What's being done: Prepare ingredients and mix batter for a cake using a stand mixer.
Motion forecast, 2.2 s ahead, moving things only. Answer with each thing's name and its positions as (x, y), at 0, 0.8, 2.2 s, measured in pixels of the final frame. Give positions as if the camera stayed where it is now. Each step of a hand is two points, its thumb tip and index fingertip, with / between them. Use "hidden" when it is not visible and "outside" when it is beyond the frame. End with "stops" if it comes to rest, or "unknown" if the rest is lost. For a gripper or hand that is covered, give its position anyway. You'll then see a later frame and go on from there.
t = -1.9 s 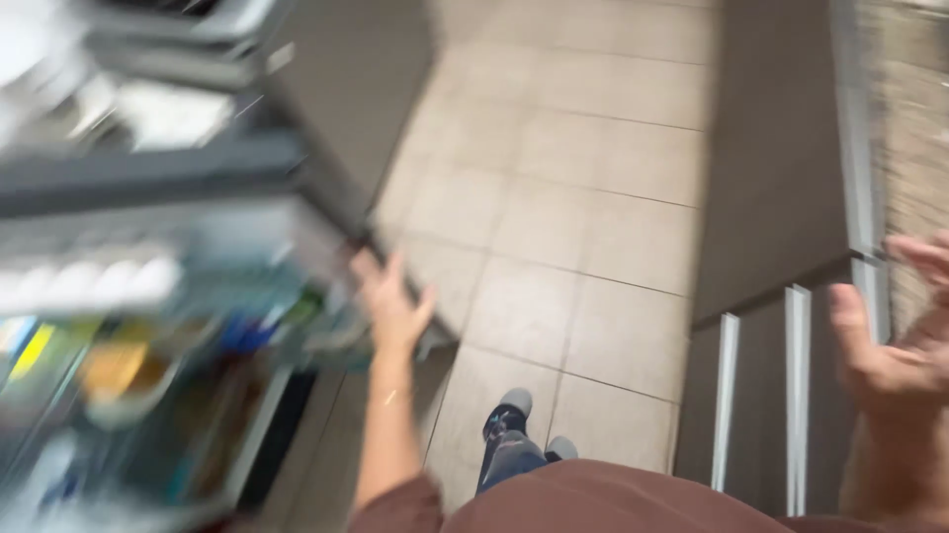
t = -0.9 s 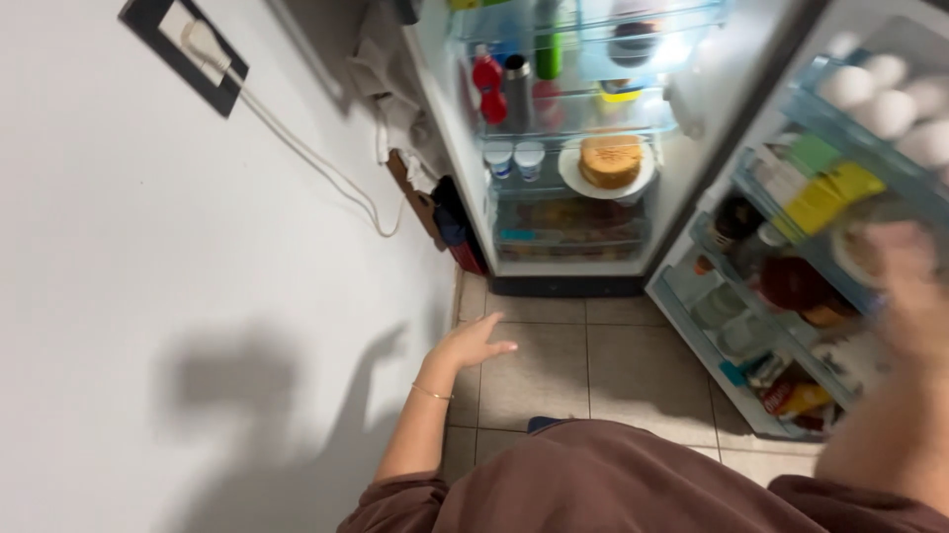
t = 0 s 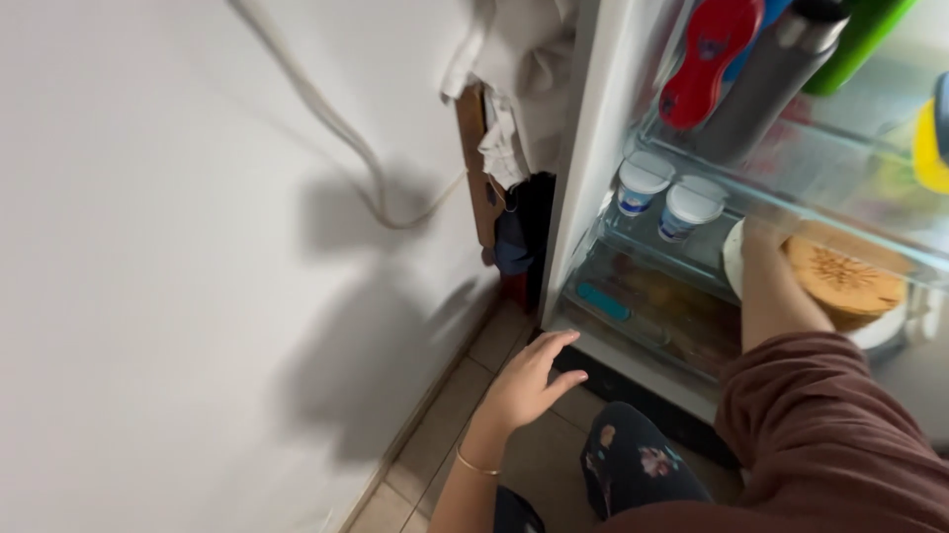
left hand: (582, 380)/(572, 337) (584, 356)/(584, 323) (494, 393)/(529, 358)
right hand: (741, 205)/(758, 202) (807, 127)/(847, 110) (811, 128)/(827, 115)

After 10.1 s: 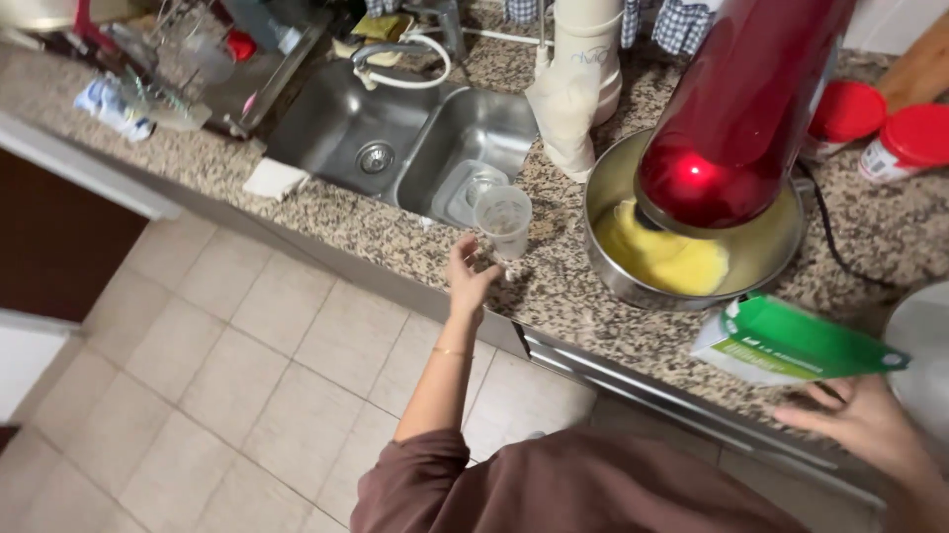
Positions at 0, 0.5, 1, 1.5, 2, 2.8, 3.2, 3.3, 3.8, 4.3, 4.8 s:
green and white milk carton: (793, 345) (783, 365) (664, 362) (594, 336) (612, 340) (639, 340) (648, 351) (649, 354) (655, 359) (663, 363) (663, 366)
clear plastic measuring cup: (504, 222) (432, 240) (406, 221) (382, 235) (356, 239) (368, 232) (373, 236) (375, 237) (381, 241) (384, 241) (391, 243)
left hand: (502, 268)/(474, 239) (522, 260)/(483, 226) (533, 275)/(486, 236) (525, 285)/(510, 233) (520, 304)/(516, 244) (523, 304)/(522, 246) (524, 307)/(524, 251) (525, 308)/(525, 252) (526, 312)/(528, 257) (527, 311)/(531, 254) (532, 311)/(537, 253)
right hand: (792, 414)/(813, 380) (742, 383)/(769, 341) (629, 380)/(643, 365) (577, 344)/(626, 315) (572, 351)/(628, 307) (595, 349)/(650, 318) (604, 359)/(662, 326) (608, 362)/(665, 332) (611, 369)/(671, 336) (616, 373)/(682, 339) (613, 373)/(679, 341)

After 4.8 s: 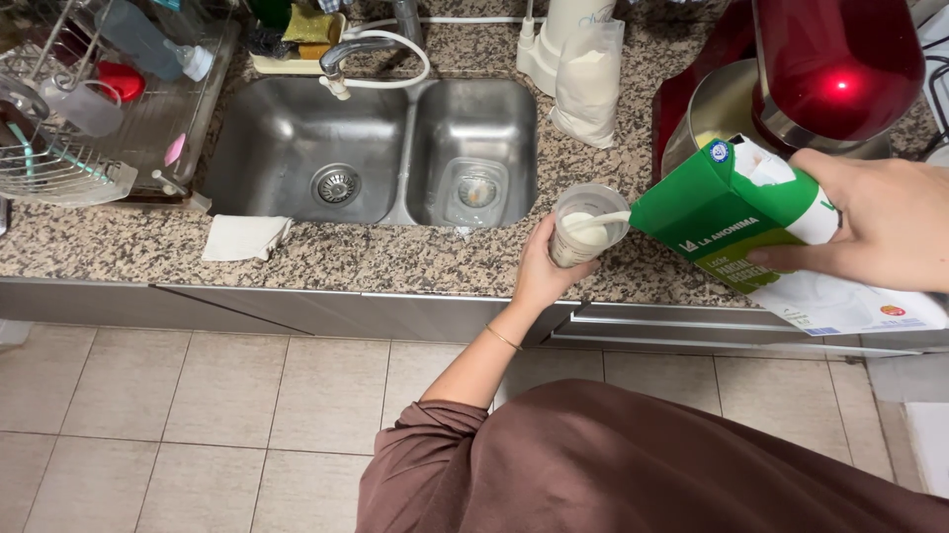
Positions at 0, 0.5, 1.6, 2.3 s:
green and white milk carton: (778, 238) (754, 254) outside outside
left hand: (598, 267)/(570, 212) (602, 264)/(577, 209) (621, 250)/(573, 202) outside
right hand: (757, 264)/(788, 208) (751, 285)/(764, 211) (936, 480)/outside outside

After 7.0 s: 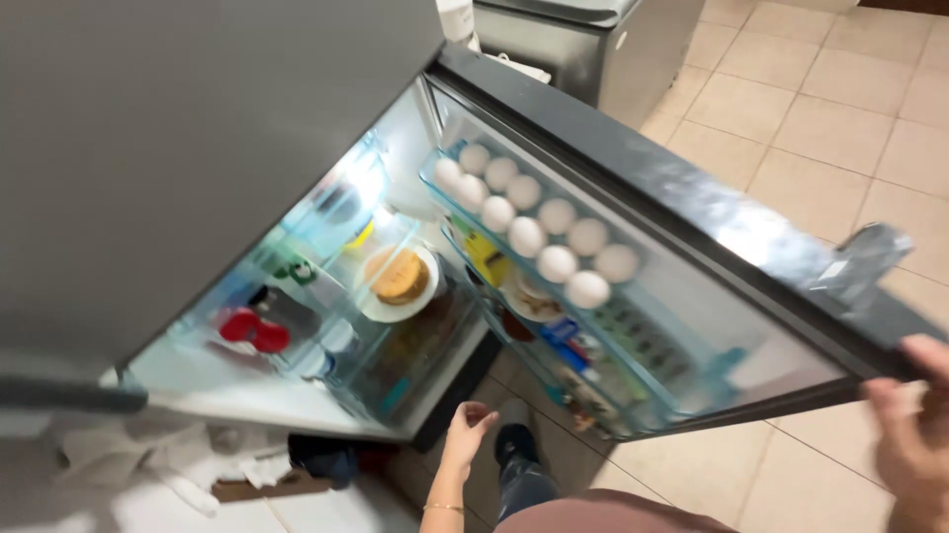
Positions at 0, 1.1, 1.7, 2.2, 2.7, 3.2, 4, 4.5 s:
gray refrigerator door: (608, 281) (435, 364) (435, 364) hidden hidden hidden hidden hidden
right hand: (871, 393)/(907, 370) (655, 511)/(665, 511) (756, 432)/(770, 431) outside outside outside outside outside

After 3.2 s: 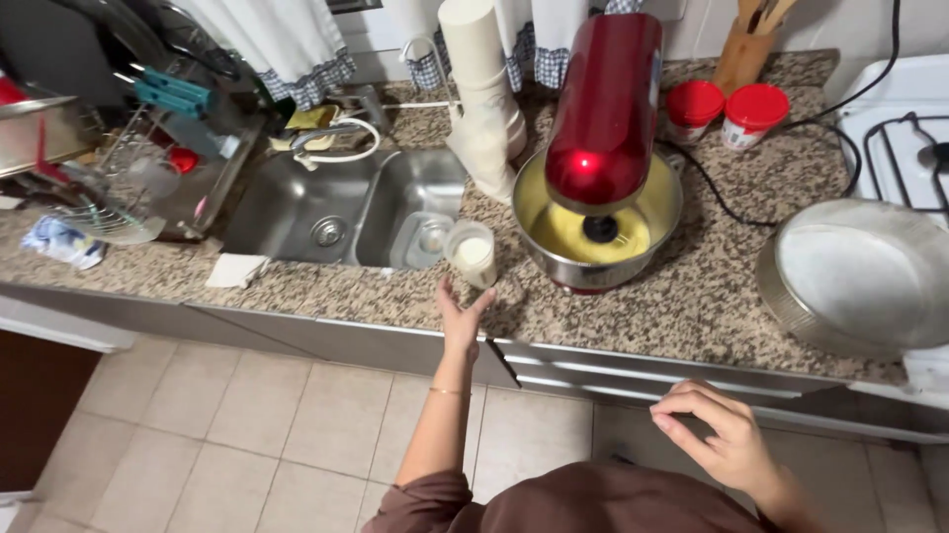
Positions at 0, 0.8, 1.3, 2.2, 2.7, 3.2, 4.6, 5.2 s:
clear plastic measuring cup: (472, 255) (469, 239) (510, 228) (523, 223) (525, 223) stops
left hand: (494, 294)/(453, 274) (493, 263)/(453, 245) (517, 271)/(480, 227) (519, 267)/(493, 220) (521, 265)/(496, 218) (521, 265)/(497, 217) (521, 258)/(500, 211) (520, 260)/(503, 209)
right hand: (659, 422)/(662, 410) (658, 335)/(656, 324) (642, 330)/(645, 293) (645, 338)/(650, 305) stops

